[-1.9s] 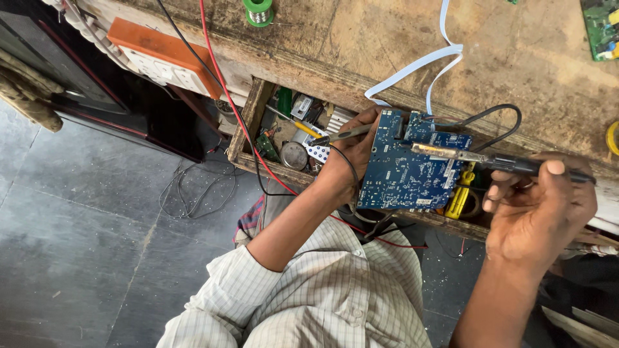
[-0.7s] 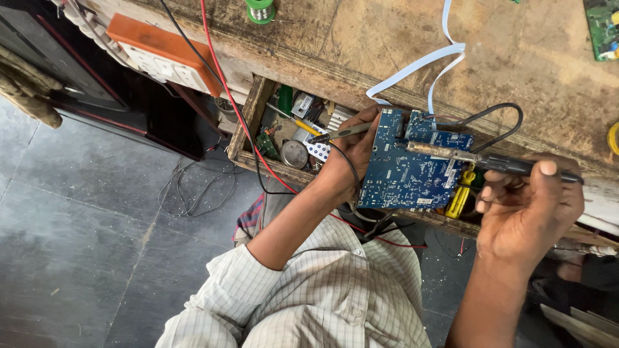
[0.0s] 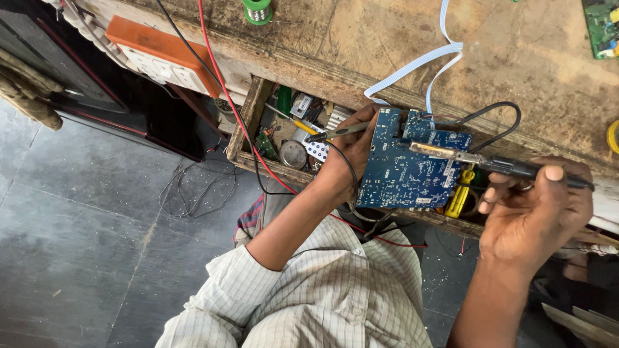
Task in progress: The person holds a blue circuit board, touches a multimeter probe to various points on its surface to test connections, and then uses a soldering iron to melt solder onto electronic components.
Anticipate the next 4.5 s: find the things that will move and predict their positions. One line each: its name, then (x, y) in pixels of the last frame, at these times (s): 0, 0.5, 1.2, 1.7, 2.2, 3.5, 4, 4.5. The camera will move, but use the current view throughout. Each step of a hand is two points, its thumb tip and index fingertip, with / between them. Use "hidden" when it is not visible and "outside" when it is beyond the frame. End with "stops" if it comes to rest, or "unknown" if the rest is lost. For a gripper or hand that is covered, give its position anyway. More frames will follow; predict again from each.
blue circuit board with ribbon cable: (410, 164) (411, 166) (410, 165) (409, 162) (427, 165) (405, 165) stops
black-handled soldering iron: (493, 163) (490, 164) (493, 163) (492, 164) (457, 160) (487, 170) (483, 172) (488, 171)
gray probe with black lead: (339, 132) (339, 134) (337, 132) (336, 130) (362, 132) (333, 127) stops
left hand: (381, 115)/(398, 116) (381, 115)/(398, 115) (379, 117)/(393, 116) (373, 118)/(387, 115) (395, 123)/(399, 120) (376, 116)/(388, 118) stops
right hand: (548, 171)/(529, 185) (546, 172)/(521, 182) (549, 171)/(523, 183) (546, 176)/(528, 181) (482, 164)/(473, 162) (535, 187)/(526, 183) (535, 184)/(528, 183) (538, 187)/(531, 184)

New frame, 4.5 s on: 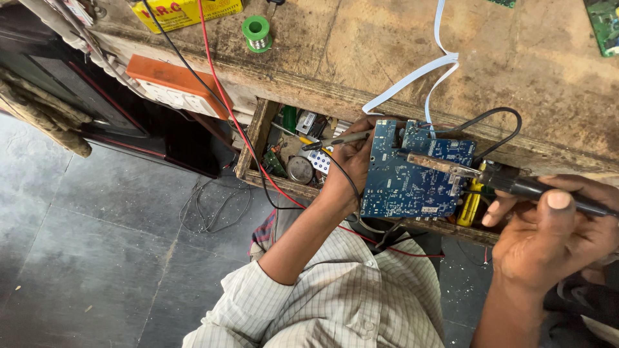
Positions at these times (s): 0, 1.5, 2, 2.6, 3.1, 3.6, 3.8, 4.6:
blue circuit board with ribbon cable: (414, 173) (572, 61) (502, 63) (490, 75) (490, 75) (474, 89) (464, 104) (451, 169)
black-handled soldering iron: (498, 179) outside outside outside outside outside outside outside
gray probe with black lead: (338, 140) (482, 193) (465, 145) (557, 133) (429, 163) (401, 160) (373, 158) (394, 253)
small black capacitor: hidden hidden hidden outside (610, 101) stops
left hand: (380, 129)/(394, 128) (549, 108)/(587, 84) (514, 106)/(543, 91) (608, 101)/outside (462, 146)/(464, 105) (412, 129)/(434, 114) (387, 133)/(408, 125) (407, 235)/(419, 224)
right hand: (552, 195)/(546, 191) outside outside outside (585, 179)/outside (568, 126)/outside (575, 120)/outside (568, 172)/outside

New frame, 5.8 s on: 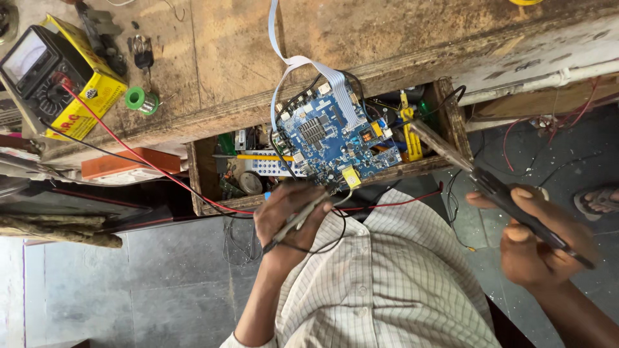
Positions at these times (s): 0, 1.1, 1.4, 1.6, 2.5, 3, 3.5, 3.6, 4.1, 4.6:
blue circuit board with ribbon cable: (334, 135) (325, 135) (324, 135) (324, 136) (319, 135) (323, 135) (324, 135) (325, 134) (328, 133) (331, 135)
black-handled soldering iron: (488, 184) (456, 188) (454, 188) (450, 189) (445, 191) (445, 186) (445, 185) (440, 187) (447, 187) (440, 189)
gray probe with black lead: (296, 220) (311, 194) stops
left hand: (329, 203)/(319, 191) (339, 181)/(334, 169) (339, 182)/(334, 170) (339, 183)/(334, 171) (337, 182)/(333, 171) (339, 180)/(334, 169) stops
right hand: (511, 222)/(516, 189) (478, 210)/(481, 185) (475, 209)/(477, 185) (470, 212)/(474, 186) (457, 211)/(467, 186) (460, 206)/(472, 179) (458, 206)/(470, 181) (453, 212)/(465, 184) (461, 213)/(475, 185) (450, 212)/(462, 185)

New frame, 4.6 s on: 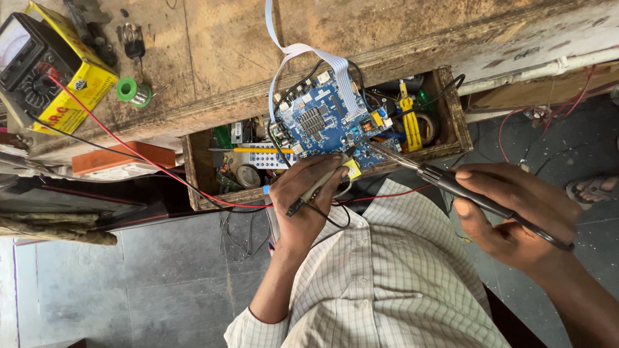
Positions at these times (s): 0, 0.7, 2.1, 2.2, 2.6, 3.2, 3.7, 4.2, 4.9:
blue circuit board with ribbon cable: (333, 124) (331, 123) (316, 125) stops
black-handled soldering iron: (443, 179) (435, 180) (438, 140) (440, 140) (444, 139) (446, 140) (446, 136) (448, 139) (456, 140)
gray probe with black lead: (315, 188) (316, 187) (322, 185) (324, 185) (328, 184) (320, 182) (322, 177) (331, 188) (308, 178)
left hand: (342, 171)/(337, 159) (341, 170)/(337, 158) (340, 170)/(333, 157) (339, 170)/(334, 158) (340, 171)/(337, 158) (340, 170)/(334, 158) (341, 167)/(335, 155) (337, 180)/(334, 162) (328, 169)/(327, 160)
right hand: (453, 202)/(465, 174) (444, 201)/(454, 175) (464, 152)/(472, 131) (466, 150)/(474, 128) (467, 149)/(477, 133) (471, 149)/(481, 132) (473, 144)/(482, 129) (475, 150)/(487, 134) (486, 152)/(501, 138)

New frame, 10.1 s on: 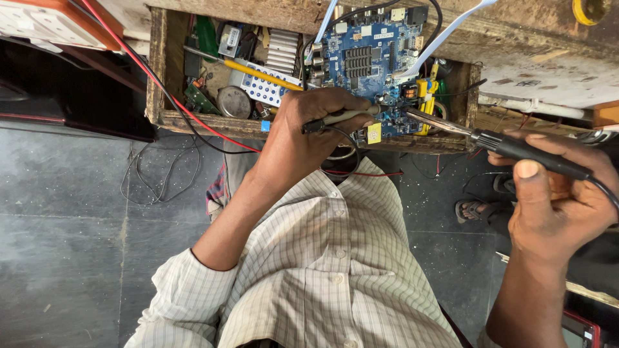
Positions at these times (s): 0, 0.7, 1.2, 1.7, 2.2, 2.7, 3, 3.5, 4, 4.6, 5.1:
black-handled soldering iron: (494, 142) (492, 142) (491, 141) (493, 143) (493, 144) outside outside outside (595, 121) (500, 108) (500, 102)
gray probe with black lead: (339, 117) (341, 117) (340, 117) (342, 118) (339, 120) (350, 119) (344, 118) (335, 133) stops
left hand: (366, 122)/(362, 104) (365, 122)/(363, 104) (364, 124)/(365, 105) (359, 128)/(365, 105) (364, 127)/(365, 108) (375, 121)/(379, 105) (372, 122)/(373, 105) (365, 135)/(366, 114) (366, 132)/(365, 116) (366, 131)/(367, 114) (367, 129)/(368, 112)
right hand: (525, 159)/(536, 149) (524, 162)/(536, 149) (522, 160)/(533, 146) (524, 163)/(535, 148) (524, 159)/(534, 143) outside outside outside outside (527, 120)/(547, 101) (533, 115)/(553, 101)

